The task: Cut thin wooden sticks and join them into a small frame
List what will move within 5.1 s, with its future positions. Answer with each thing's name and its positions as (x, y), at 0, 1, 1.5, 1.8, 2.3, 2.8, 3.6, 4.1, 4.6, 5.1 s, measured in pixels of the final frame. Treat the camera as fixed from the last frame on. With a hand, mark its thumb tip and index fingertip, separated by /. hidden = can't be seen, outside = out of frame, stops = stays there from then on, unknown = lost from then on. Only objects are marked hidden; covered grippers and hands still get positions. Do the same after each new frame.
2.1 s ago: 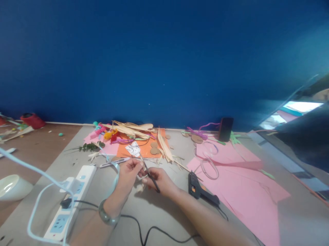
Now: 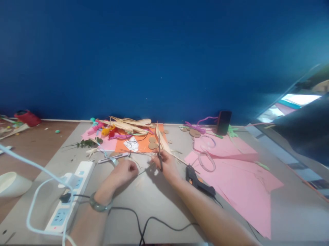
black-handled scissors: (160, 155) (159, 155) (153, 158) (153, 159) (157, 158) (160, 155) (147, 169) (147, 168) (156, 161) (156, 161)
short thin wooden strip: hidden hidden (130, 155) (131, 155) (146, 165) (147, 162) (141, 160) (141, 160) (144, 159) (144, 159)
left hand: (135, 173)/(136, 176) (136, 159)/(138, 160) (130, 165)/(131, 168) (136, 163)/(137, 166) (147, 166)/(144, 169) (147, 163)/(144, 167) (140, 158)/(140, 163) (141, 159)/(141, 164) (143, 158)/(144, 162) (143, 158)/(143, 161)
right hand: (152, 156)/(153, 153) (152, 158)/(153, 152) (150, 161)/(150, 155) (148, 164)/(149, 157) (148, 163)/(150, 156) (152, 157)/(154, 153) (140, 174)/(141, 170) (139, 173)/(142, 170) (146, 165)/(149, 157) (146, 165)/(149, 158)

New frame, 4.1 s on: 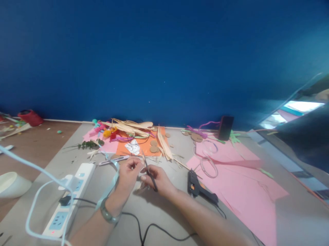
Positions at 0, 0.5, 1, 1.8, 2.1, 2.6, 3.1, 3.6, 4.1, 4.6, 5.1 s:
black-handled scissors: (149, 172) (158, 165) (158, 165) (149, 173) (149, 172) (149, 172) (149, 172) (149, 172) (149, 171) (159, 164) (158, 164)
right hand: (140, 177)/(143, 174) (148, 169)/(151, 161) (148, 169)/(150, 162) (141, 180)/(144, 173) (141, 181)/(144, 174) (141, 182)/(144, 175) (141, 181)/(144, 174) (142, 182)/(143, 175) (142, 181)/(144, 176) (149, 167)/(152, 160) (149, 167)/(150, 162)

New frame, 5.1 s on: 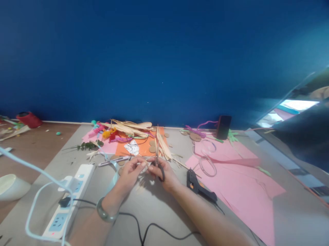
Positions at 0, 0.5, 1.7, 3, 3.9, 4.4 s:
black-handled scissors: (157, 164) (157, 163) (159, 164) (149, 172) stops
short thin wooden strip: (146, 163) (146, 163) (145, 162) (140, 160) stops
right hand: (148, 167)/(149, 162) (150, 165)/(149, 163) (149, 167)/(152, 161) (143, 181)/(143, 176) (144, 186)/(143, 177) (143, 184)/(143, 177)

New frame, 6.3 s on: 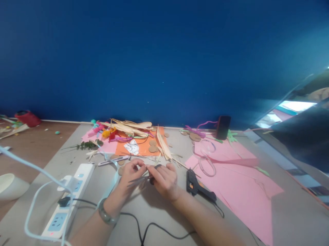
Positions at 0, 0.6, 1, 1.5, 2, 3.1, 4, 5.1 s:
black-handled scissors: (154, 174) (151, 172) (151, 172) (150, 172) (152, 168) (160, 162) (150, 173) (150, 172)
short thin wooden strip: (146, 167) (142, 161) (141, 161) (141, 161) (141, 162) (151, 173) (141, 161) (141, 162)
left hand: (147, 165)/(145, 167) (144, 163)/(142, 166) (142, 163)/(141, 165) (142, 163)/(141, 166) (143, 163)/(142, 166) (151, 171)/(149, 174) (143, 162)/(141, 164) (143, 163)/(142, 166)
right hand: (155, 171)/(148, 166) (145, 181)/(145, 176) (145, 183)/(144, 176) (144, 184)/(144, 176) (145, 177)/(146, 170) (151, 167)/(153, 158) (144, 183)/(143, 176) (144, 180)/(143, 177)

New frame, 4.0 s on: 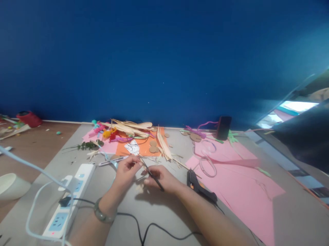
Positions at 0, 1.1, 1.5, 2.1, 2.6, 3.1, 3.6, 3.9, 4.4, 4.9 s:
black-handled scissors: (150, 174) (150, 172) (157, 164) (158, 165) (156, 165) (152, 173) (155, 168) (158, 164) (151, 174) (150, 173)
short thin wooden strip: (141, 161) (141, 162) (146, 169) (149, 166) (150, 167) (144, 163) (144, 163) (146, 168) (142, 162) (142, 161)
left hand: (143, 162)/(141, 165) (144, 163)/(142, 166) (147, 165)/(145, 168) (149, 167)/(150, 168) (149, 169)/(149, 171) (144, 162)/(144, 167) (143, 163)/(142, 166) (146, 164)/(146, 167) (142, 163)/(142, 166) (141, 163)/(141, 166)
right hand: (145, 184)/(143, 177) (145, 180)/(144, 178) (148, 172)/(149, 163) (152, 172)/(149, 164) (153, 172)/(148, 166) (145, 183)/(148, 176) (146, 175)/(147, 167) (149, 170)/(150, 163) (144, 184)/(146, 175) (145, 185)/(144, 177)

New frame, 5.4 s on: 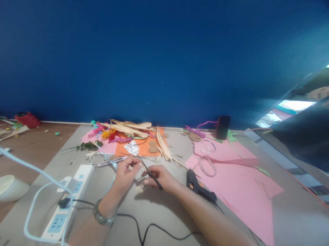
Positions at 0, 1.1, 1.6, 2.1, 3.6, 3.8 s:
black-handled scissors: (149, 172) (157, 162) (156, 162) (158, 162) stops
short thin wooden strip: (140, 161) (141, 189) stops
short thin wooden strip: hidden hidden (130, 157) (148, 169) (149, 171) (149, 171)
left hand: (140, 163)/(140, 166) (135, 178)/(136, 183) (131, 163)/(132, 165) (148, 170)/(145, 172) (149, 171)/(146, 174) (151, 172)/(147, 173)
right hand: (143, 185)/(143, 178) (150, 166)/(151, 163) (149, 165)/(150, 163) (149, 166)/(152, 158) stops

